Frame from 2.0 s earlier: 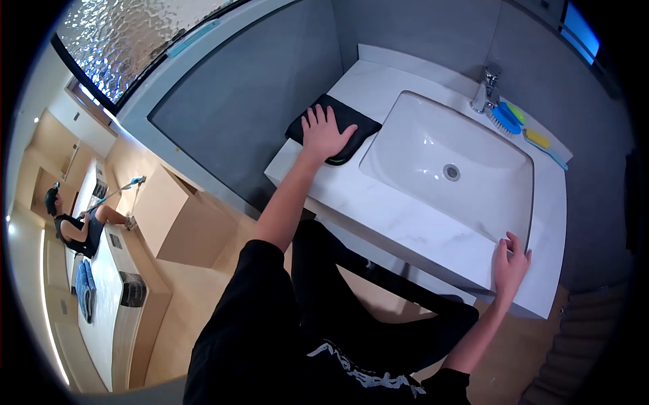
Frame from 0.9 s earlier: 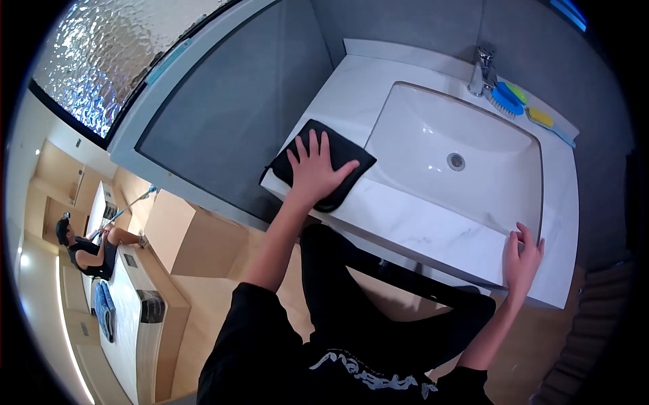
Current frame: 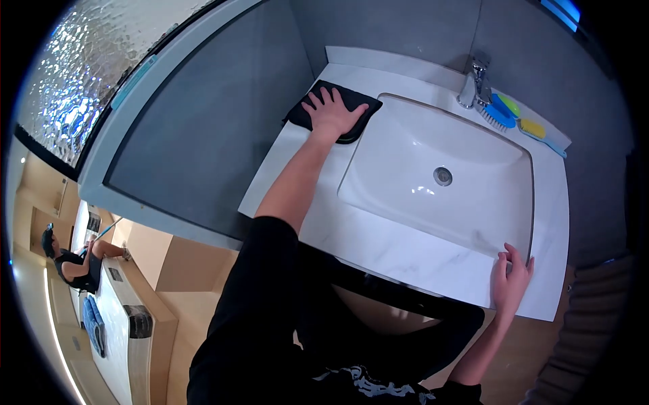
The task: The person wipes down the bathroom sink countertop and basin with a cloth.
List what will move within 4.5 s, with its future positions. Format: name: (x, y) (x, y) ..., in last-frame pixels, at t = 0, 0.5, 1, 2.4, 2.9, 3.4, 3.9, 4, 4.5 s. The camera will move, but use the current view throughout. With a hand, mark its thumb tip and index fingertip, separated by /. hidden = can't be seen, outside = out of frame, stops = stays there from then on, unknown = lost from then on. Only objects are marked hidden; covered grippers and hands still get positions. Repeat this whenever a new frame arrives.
black cleaning cloth: (333, 111) (346, 82) (334, 118) (333, 96) (396, 97) (421, 103) (338, 82) (337, 83) (349, 79)
left hand: (365, 106)/(330, 88) (372, 77)/(341, 64) (361, 122)/(338, 97) (356, 87)/(327, 77) (419, 96)/(405, 78) (437, 100)/(426, 86) (347, 77)/(334, 79) (348, 75)/(332, 78) (360, 74)/(339, 64)

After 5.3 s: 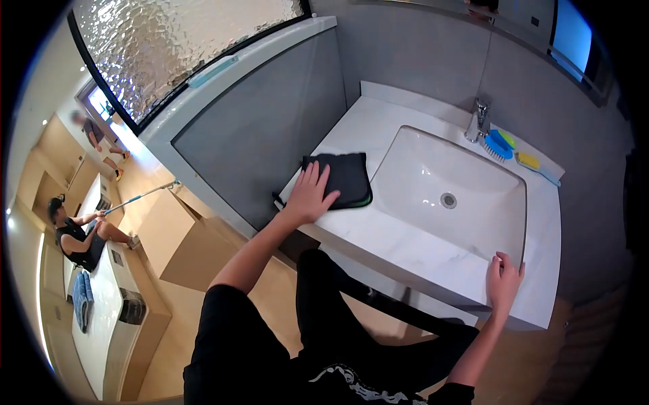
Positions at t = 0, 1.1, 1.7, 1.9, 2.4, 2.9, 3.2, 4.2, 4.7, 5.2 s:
black cleaning cloth: (334, 181) (371, 128) (374, 111) (373, 117) (339, 186) (333, 203) (358, 153) (407, 125) (438, 135) (423, 128)
left hand: (333, 193)/(325, 167) (395, 131)/(369, 112) (394, 111)/(373, 98) (392, 120)/(372, 104) (357, 197)/(352, 166) (356, 212)/(349, 179) (384, 161)/(373, 136) (426, 126)/(413, 110) (456, 141)/(450, 126) (439, 128)/(419, 111)

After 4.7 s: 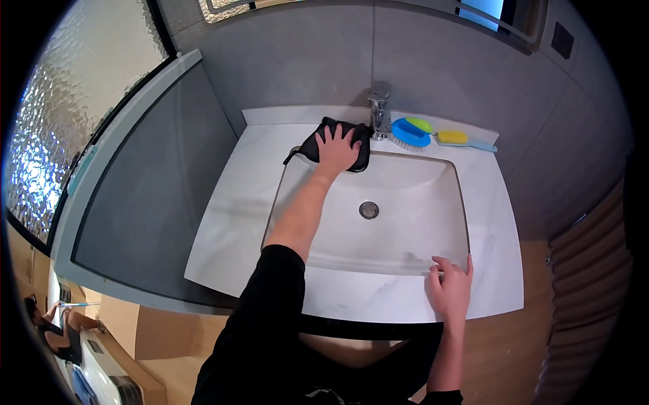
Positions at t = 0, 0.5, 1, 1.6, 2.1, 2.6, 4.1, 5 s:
black cleaning cloth: (338, 144) (319, 141) (261, 138) (230, 212) (223, 275) (221, 220) (350, 301) (390, 307)
left hand: (359, 144)/(350, 128) (337, 135)/(311, 122) (277, 132)/(257, 124) (244, 222)/(227, 198) (242, 281)/(220, 256) (236, 219)/(215, 201) (305, 298)/(308, 284) (338, 283)/(338, 268)
right hand: (437, 270)/(434, 263) (436, 270)/(436, 262) (435, 269)/(437, 260) (436, 271)/(437, 261) (436, 272)/(437, 263) (436, 271)/(437, 261) (332, 293)/(341, 267) (360, 313)/(380, 284)

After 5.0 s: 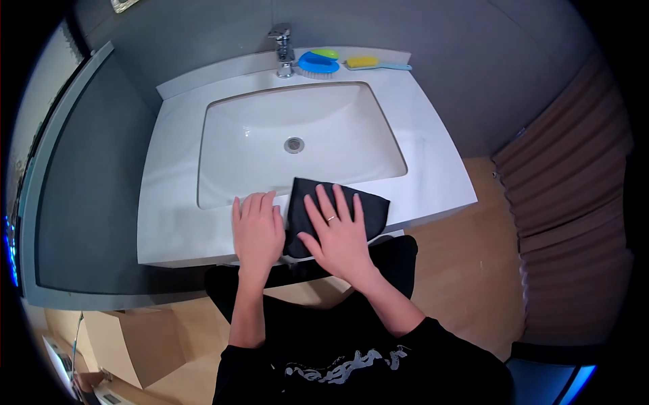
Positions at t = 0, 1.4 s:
black cleaning cloth: (335, 218) (407, 123)
left hand: (276, 209)/(272, 195) (337, 205)/(328, 183)
right hand: (307, 233)/(317, 197) (384, 107)/(411, 95)

